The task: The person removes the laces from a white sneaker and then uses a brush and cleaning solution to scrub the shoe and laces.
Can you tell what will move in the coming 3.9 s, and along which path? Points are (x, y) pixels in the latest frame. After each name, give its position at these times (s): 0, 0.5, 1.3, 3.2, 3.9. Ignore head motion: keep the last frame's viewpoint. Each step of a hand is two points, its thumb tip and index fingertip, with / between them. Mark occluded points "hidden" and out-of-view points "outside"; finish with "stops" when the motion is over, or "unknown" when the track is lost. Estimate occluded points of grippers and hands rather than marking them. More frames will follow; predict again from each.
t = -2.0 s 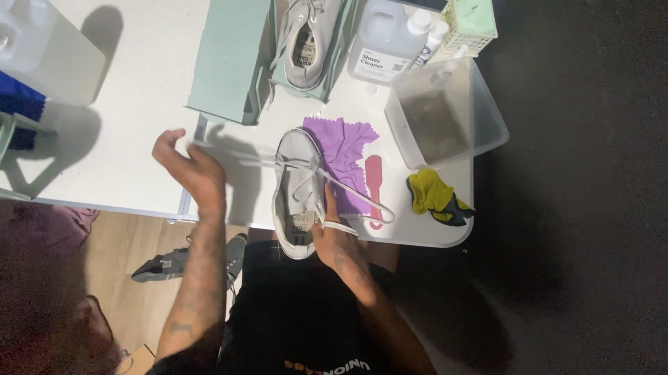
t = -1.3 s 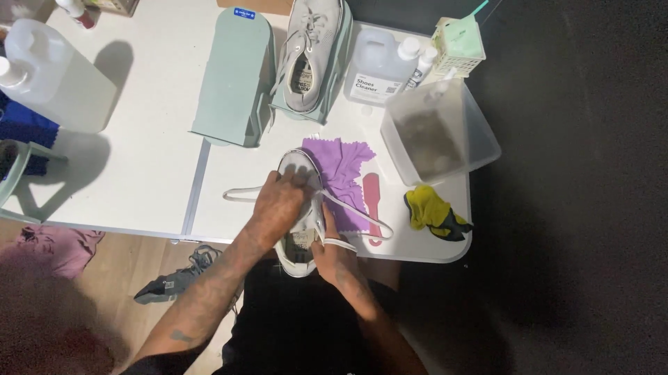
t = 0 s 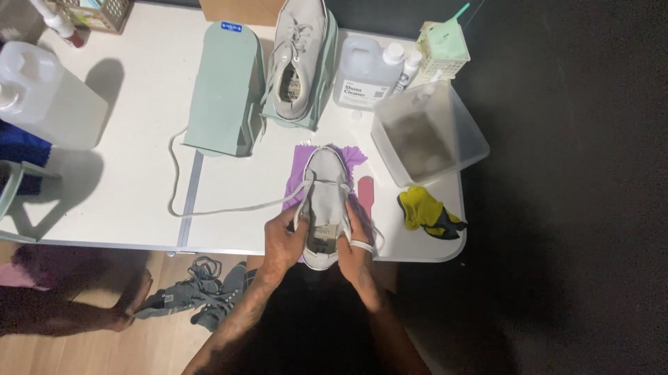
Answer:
white sneaker: (325, 206) (322, 202) (322, 201) (274, 200) (267, 211)
white shoelace: (266, 204) (262, 201) (347, 187) hidden hidden
left hand: (307, 214)/(310, 215) (300, 216)/(300, 191) (298, 217)/(296, 197) (241, 194)/(245, 197) (303, 141)/(318, 130)
right hand: (347, 228)/(349, 189) (393, 196)/(397, 199) (352, 198)/(348, 194) unknown

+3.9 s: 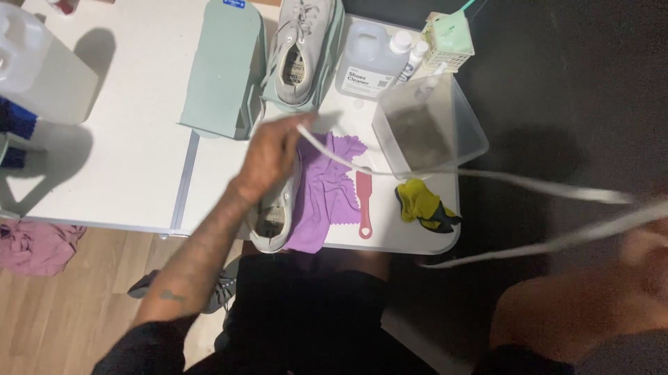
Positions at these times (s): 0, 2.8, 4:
white shoelace: hidden (507, 54) (387, 144)
clear plastic tub: (428, 129) (428, 129) (407, 138)
left hand: (311, 131)/(327, 121) (340, 214)/(340, 211) (322, 230)/(324, 224)

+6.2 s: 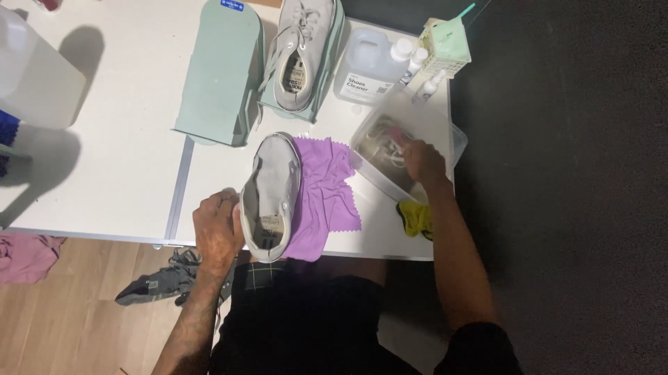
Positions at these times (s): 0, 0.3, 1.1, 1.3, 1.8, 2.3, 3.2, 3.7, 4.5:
pink scrubbing brush: (398, 138) (414, 147) (390, 137) (394, 135) (400, 137) (397, 133) (387, 162) (384, 160) (401, 133)
right hand: (401, 152)/(404, 163) (409, 152)/(412, 148) (395, 145)/(398, 144) (391, 147)/(386, 139) (381, 153)/(380, 144) (396, 153)/(398, 149) (400, 162)/(401, 160) (390, 163)/(374, 153) (399, 141)/(404, 139)

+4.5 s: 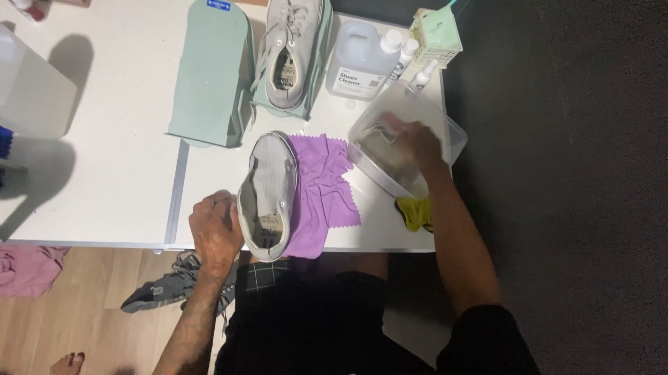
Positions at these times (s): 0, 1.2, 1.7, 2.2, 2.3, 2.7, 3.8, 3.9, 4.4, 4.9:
pink scrubbing brush: (395, 124) (386, 137) (383, 148) (393, 130) (389, 135) (413, 125) (398, 128) (393, 134) (399, 121) (384, 138)
right hand: (393, 132)/(398, 130) (389, 143)/(384, 149) (382, 149)/(382, 145) (399, 141)/(394, 134) (395, 146)/(392, 144) (403, 134)/(413, 135) (399, 138)/(405, 142) (398, 142)/(400, 143) (405, 131)/(407, 139) (388, 145)/(383, 138)

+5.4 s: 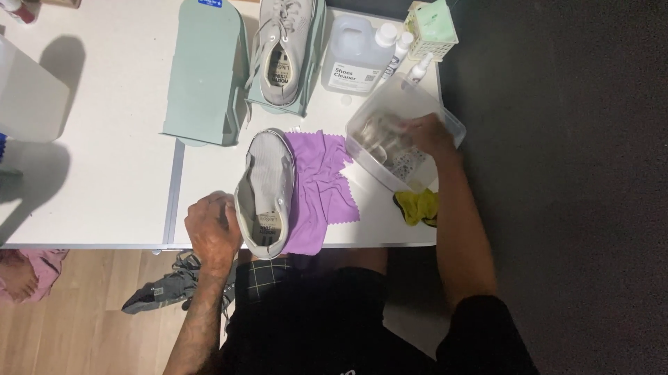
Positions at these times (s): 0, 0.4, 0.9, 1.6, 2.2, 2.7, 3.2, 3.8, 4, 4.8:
white shoelace: (378, 138) (378, 138) (378, 138) (378, 138) (378, 138) (391, 130) (486, 91) (466, 88) (455, 98) (557, 94)
pink scrubbing brush: (397, 125) (386, 149) (381, 149) (384, 128) (401, 147) (416, 162) stops
clear plastic tub: (404, 132) (404, 132) (404, 132) (404, 132) (404, 132) (404, 132) (404, 132) (403, 138) (399, 151) (404, 155)
left hand: (231, 202)/(230, 207) (232, 202)/(231, 205) (232, 201)/(230, 205) (235, 200)/(233, 207) (235, 202)/(233, 207) (235, 200)/(233, 203) (251, 170)/(246, 162) (355, 161)/(366, 156) (368, 205)/(369, 204) (401, 89)/(408, 96)
right hand: (406, 139)/(401, 133) (394, 148)/(388, 142) (388, 149)/(381, 138) (388, 133)/(377, 125) (398, 139)/(408, 140) (387, 130)/(386, 132) (443, 79)/(439, 94) (447, 82)/(445, 89) (434, 90)/(432, 93) (459, 113)/(457, 114)

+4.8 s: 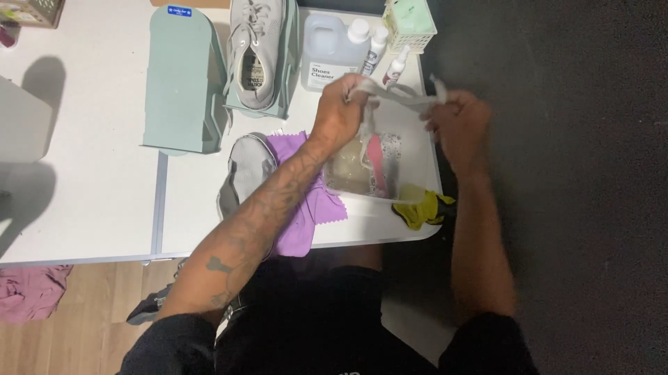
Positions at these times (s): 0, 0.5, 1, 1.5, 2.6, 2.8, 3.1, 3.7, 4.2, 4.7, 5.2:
white shoelace: (391, 97) (398, 110) (381, 126) (378, 132) (369, 129) (358, 119) (360, 145) (341, 153) (341, 155) (349, 148) (383, 133)
pink scrubbing brush: (376, 161) (376, 161) (376, 161) (376, 161) (376, 161) (379, 161) (377, 157) (368, 158) (362, 159) (396, 147) (416, 155)
left hand: (370, 87)/(377, 93) (383, 95)/(402, 98) (363, 108)/(377, 101) (376, 130)/(384, 121) (358, 124)/(367, 112) (355, 119)/(361, 108) (353, 130)/(356, 122) (326, 132)/(321, 125) (331, 136)/(325, 132) (338, 132)/(332, 125) (364, 117)/(368, 113)
right hand: (430, 107)/(428, 108) (371, 127)/(398, 90) (407, 120)/(397, 110) (391, 144)/(389, 109) (385, 139)/(381, 124) (381, 155)/(382, 144) (377, 164)/(383, 150) (355, 167)/(358, 145) (361, 172)/(360, 156) (378, 160)/(384, 136) (384, 167)/(386, 135)

